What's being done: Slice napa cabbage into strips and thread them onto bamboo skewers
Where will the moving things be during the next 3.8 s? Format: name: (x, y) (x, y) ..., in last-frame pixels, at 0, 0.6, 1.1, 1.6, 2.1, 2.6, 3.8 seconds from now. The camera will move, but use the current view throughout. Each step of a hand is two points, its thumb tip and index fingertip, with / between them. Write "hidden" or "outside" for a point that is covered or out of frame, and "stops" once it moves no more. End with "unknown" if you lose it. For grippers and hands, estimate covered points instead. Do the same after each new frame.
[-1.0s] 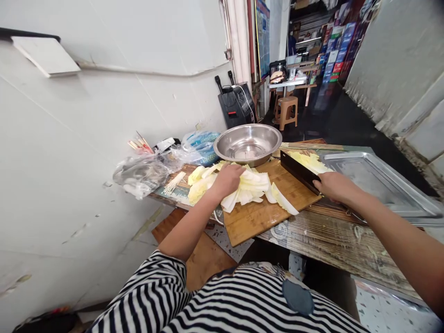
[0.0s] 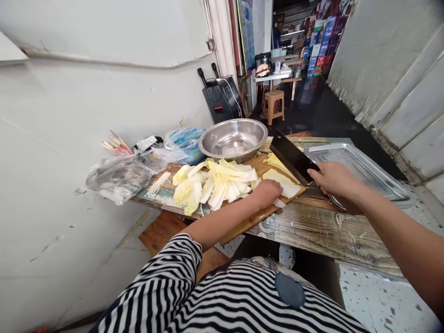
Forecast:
black cleaver: (293, 159) (285, 178) (286, 167) (285, 163) (285, 164) (297, 158) (278, 172)
pale napa cabbage leaf: (281, 182) (281, 188) (277, 172) (240, 173) hidden hidden hidden
pale napa cabbage leaf: hidden hidden hidden hidden (245, 170) (281, 164) (275, 182)
left hand: (279, 193)/(277, 194) (277, 192)/(276, 193) (267, 173)/(272, 174) (230, 183)/(236, 183) (239, 173)/(240, 177) (272, 161)/(275, 163) (269, 185)/(269, 188)
right hand: (309, 171)/(312, 183) (302, 184)/(307, 190) (300, 176)/(304, 183) (297, 171)/(303, 178) (298, 172)/(303, 180) (309, 170)/(312, 180) (292, 178)/(300, 186)

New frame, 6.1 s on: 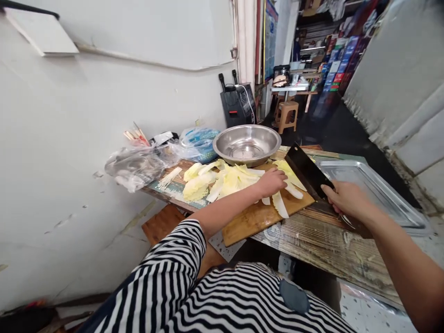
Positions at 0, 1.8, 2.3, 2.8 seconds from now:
black cleaver: (307, 172) (299, 178) stops
right hand: (322, 186)/(326, 199) (311, 186)/(316, 195) unknown

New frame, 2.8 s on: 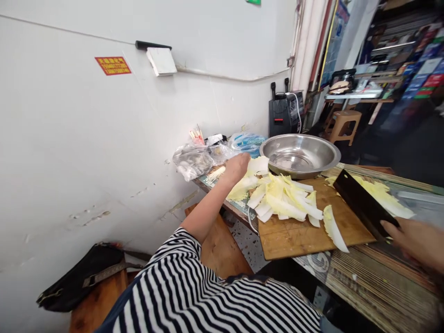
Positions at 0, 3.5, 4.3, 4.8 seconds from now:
black cleaver: (362, 203) (356, 206) (374, 204) (385, 205)
broad napa cabbage leaf: hidden (238, 174) (338, 215) (346, 199)
left hand: (248, 158)/(249, 160) (231, 171)/(232, 173) (346, 202)/(339, 203) (331, 210)/(330, 206)
right hand: (381, 225)/(394, 243) (374, 223)/(383, 233) (392, 227)/(397, 246) (407, 234)/(408, 248)

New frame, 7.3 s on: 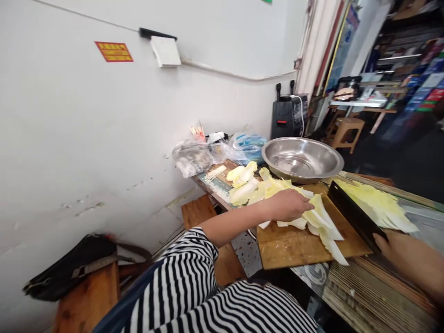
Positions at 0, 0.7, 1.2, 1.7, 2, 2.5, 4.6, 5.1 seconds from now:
black cleaver: hidden hidden (378, 218) (396, 222) (354, 212) (353, 214) hidden hidden
broad napa cabbage leaf: (243, 191) (243, 187) (328, 204) (354, 217) (341, 218) (342, 220) hidden hidden
left hand: (299, 205)/(304, 204) (238, 181)/(243, 175) (321, 197)/(324, 194) (348, 213)/(345, 213) (349, 248)/(342, 230) (351, 245)/(343, 233) (243, 198)/(247, 191) (235, 179)/(239, 180)

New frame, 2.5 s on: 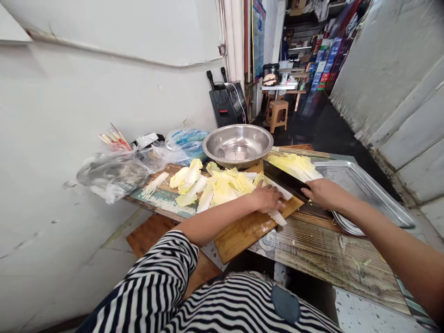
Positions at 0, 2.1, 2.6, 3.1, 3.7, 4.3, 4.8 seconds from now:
black cleaver: (284, 180) hidden hidden (295, 179) (309, 184) (291, 181) (289, 182)
small frilly napa cabbage leaf: (191, 175) (191, 175) (188, 172) (218, 158) (287, 191) (282, 191) (281, 191)
left hand: (286, 206)/(282, 198) (190, 202)/(195, 192) (177, 184)/(184, 183) (199, 142)/(213, 144) (280, 193)/(282, 188) (282, 206)/(279, 198) (281, 205)/(277, 200)

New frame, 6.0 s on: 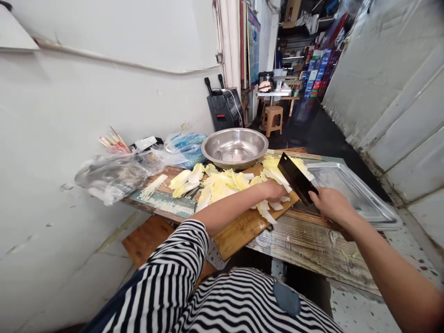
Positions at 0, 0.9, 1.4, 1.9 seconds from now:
black cleaver: (296, 179) (298, 195) (294, 191) (291, 193)
left hand: (278, 199)/(285, 198) (261, 199)/(264, 200) unknown
right hand: (311, 192)/(314, 199) (309, 216)/(307, 220) (304, 217)/(304, 224) (306, 222)/(305, 226)

